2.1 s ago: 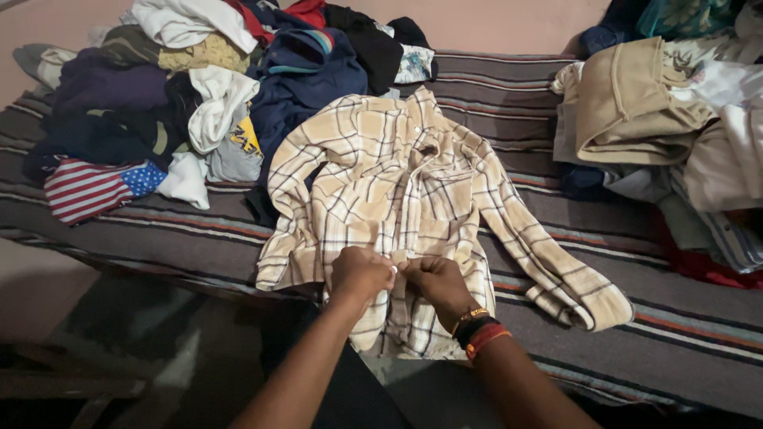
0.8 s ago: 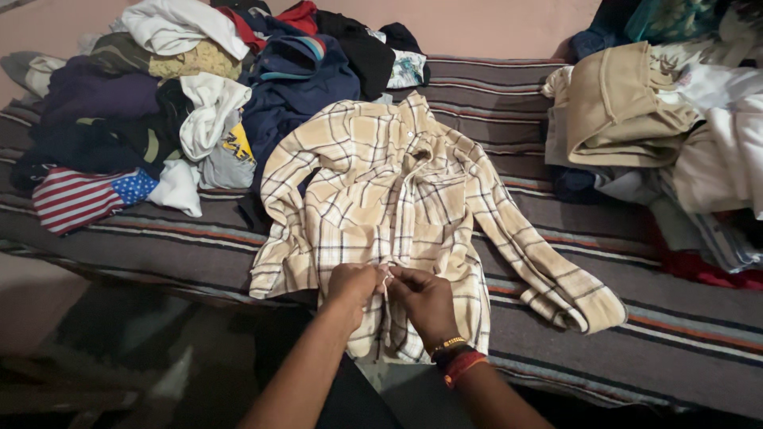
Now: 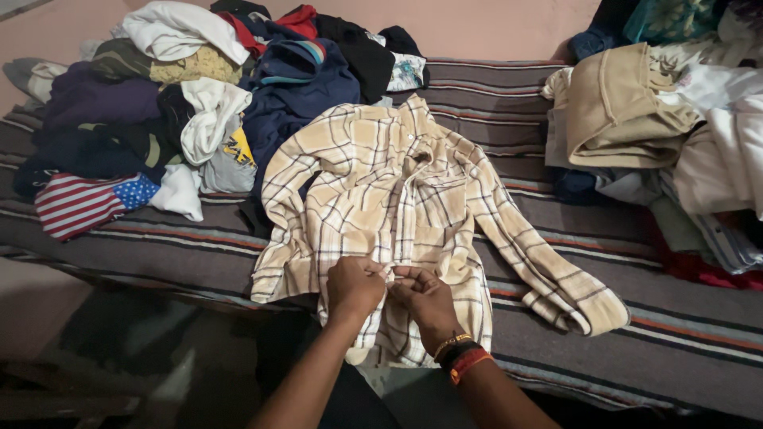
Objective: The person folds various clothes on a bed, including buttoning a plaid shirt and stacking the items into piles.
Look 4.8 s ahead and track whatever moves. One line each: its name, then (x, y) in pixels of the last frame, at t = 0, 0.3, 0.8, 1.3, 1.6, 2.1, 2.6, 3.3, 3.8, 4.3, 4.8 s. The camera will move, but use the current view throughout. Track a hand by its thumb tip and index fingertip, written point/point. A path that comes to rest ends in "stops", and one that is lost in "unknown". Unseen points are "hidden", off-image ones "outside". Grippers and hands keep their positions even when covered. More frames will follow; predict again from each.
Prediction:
left hand: (385, 274)/(379, 270) (377, 278)/(377, 273) (375, 288)/(368, 267) (377, 295)/(370, 283) (376, 307)/(385, 304) (388, 338)/(367, 331) (383, 343)/(367, 330) (379, 296)/(378, 290) (372, 292)/(376, 291) stops
right hand: (395, 285)/(396, 273) (392, 290)/(391, 278) (389, 290)/(385, 292) (385, 300)/(382, 308) (384, 308)/(381, 318) (387, 280)/(406, 277) (383, 299)/(396, 302) (392, 291)/(392, 295) (390, 292)/(390, 304) (390, 287)/(389, 299) (398, 285)/(389, 291)

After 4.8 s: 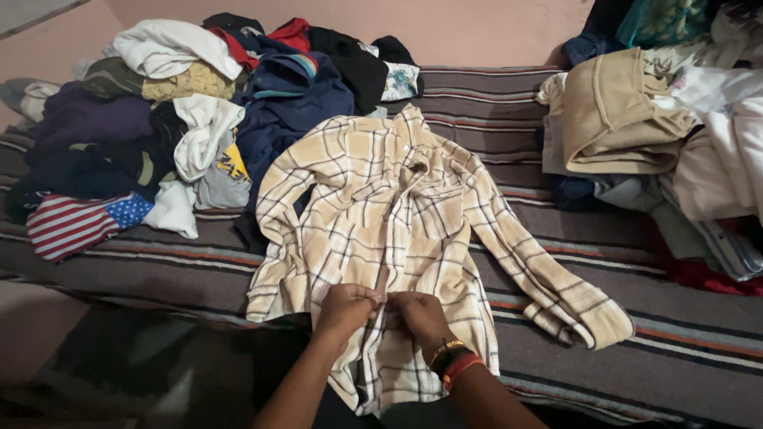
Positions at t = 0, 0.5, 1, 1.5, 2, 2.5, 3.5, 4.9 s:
left hand: (374, 301)/(378, 301) (372, 298)/(373, 304) (378, 297)/(378, 303) (372, 294)/(371, 295) (365, 298)/(370, 297) (369, 305)/(368, 286) (369, 292)/(365, 285) (386, 267)/(386, 269)
right hand: (397, 297)/(388, 303) (383, 301)/(381, 304) (381, 303)/(388, 305) (376, 296)/(381, 302) (373, 295)/(382, 304) (383, 295)/(384, 301) (381, 300)/(384, 311) (394, 266)/(410, 267)

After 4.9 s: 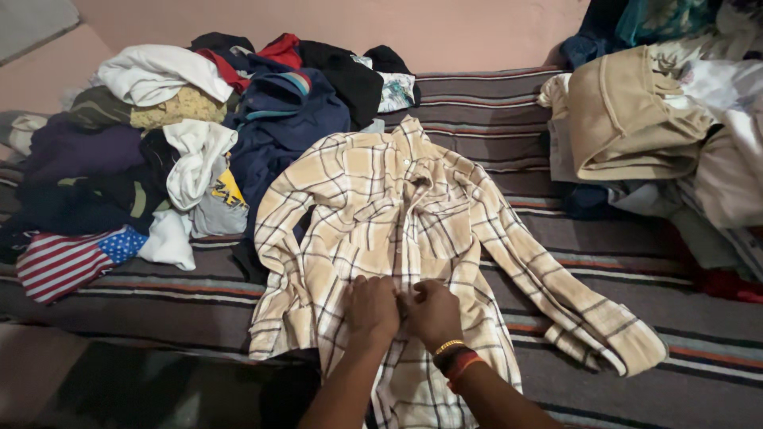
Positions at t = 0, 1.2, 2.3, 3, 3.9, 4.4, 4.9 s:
left hand: (391, 292)/(392, 294) (383, 283)/(384, 281) (384, 288)/(391, 288) (386, 287)/(390, 287) (388, 281)/(385, 283) (385, 285)/(382, 285) (381, 287)/(373, 280)
right hand: (400, 292)/(416, 291) (385, 278)/(393, 290) (396, 286)/(399, 296) (392, 283)/(393, 291) (391, 289)/(393, 290) stops

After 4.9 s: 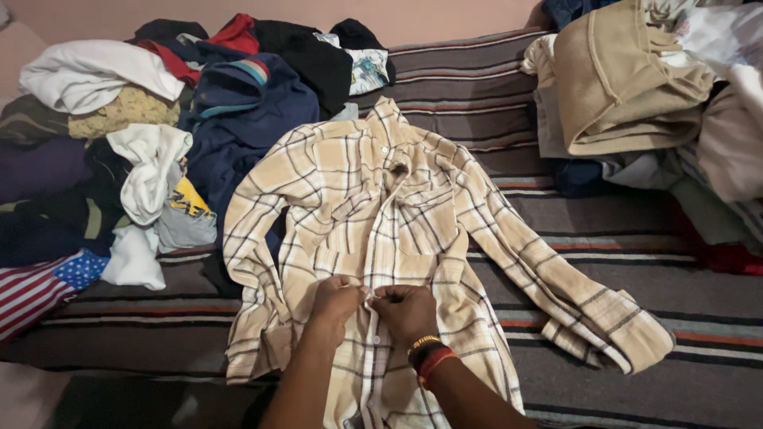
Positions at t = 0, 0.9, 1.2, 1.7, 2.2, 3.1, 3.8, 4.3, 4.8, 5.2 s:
left hand: (366, 289)/(356, 282) (369, 288)/(363, 276) (368, 279)/(362, 261) (373, 258)/(368, 245) (373, 253)/(377, 251) stops
right hand: (372, 300)/(376, 298) (383, 285)/(379, 291) (381, 290)/(382, 297) (387, 275)/(391, 277) (374, 252)/(391, 251) (387, 245)/(384, 254) (387, 250)/(384, 255) (384, 253)/(378, 261) (386, 256)/(379, 257) (381, 258)/(381, 254)

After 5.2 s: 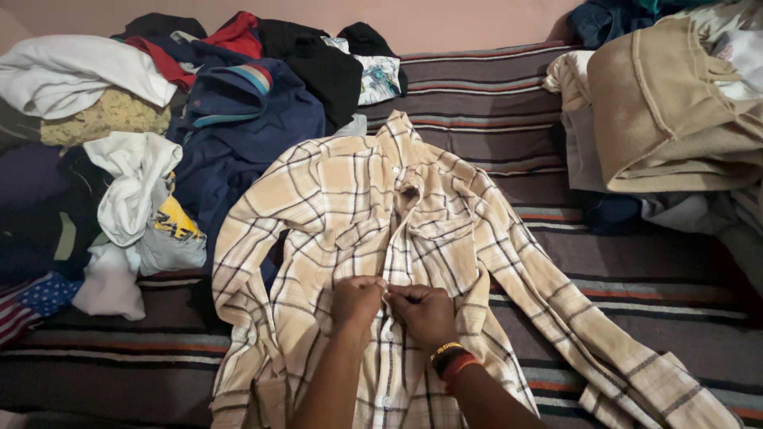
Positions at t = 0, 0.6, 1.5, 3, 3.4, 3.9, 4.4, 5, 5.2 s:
beige plaid shirt: (392, 300) (391, 301) (393, 289) stops
left hand: (383, 283)/(382, 282) (383, 286)/(373, 276) (395, 253)/(391, 240) (395, 227)/(390, 234) (393, 237)/(393, 241) stops
right hand: (390, 295)/(389, 290) (394, 288)/(392, 292) (408, 244)/(405, 252) (404, 228)/(401, 233) (404, 235)/(397, 238) (402, 242)/(397, 244) (403, 246)/(397, 257) (400, 238)/(396, 242) (400, 241)/(399, 240)

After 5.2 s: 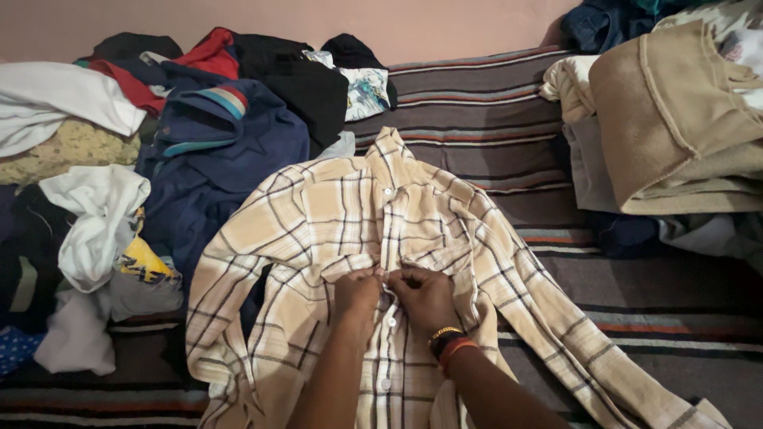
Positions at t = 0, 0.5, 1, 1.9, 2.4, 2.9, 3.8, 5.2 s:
beige plaid shirt: (385, 324) (382, 325) (387, 304) (381, 294) (380, 291) (386, 289) (385, 290) (384, 297)
left hand: (383, 273)/(384, 273) (381, 277)/(377, 263) (392, 257)/(391, 241) (371, 241)/(369, 224) (373, 239)/(372, 234) (383, 228)/(378, 225) (381, 230)/(384, 228) (380, 231)/(382, 234)
right hand: (390, 278)/(389, 277) (395, 274)/(390, 278) (409, 263)/(399, 269) (402, 231)/(407, 238) (403, 229)/(403, 231) (396, 228)/(390, 230) (389, 231)/(385, 238) (386, 234)/(389, 235)

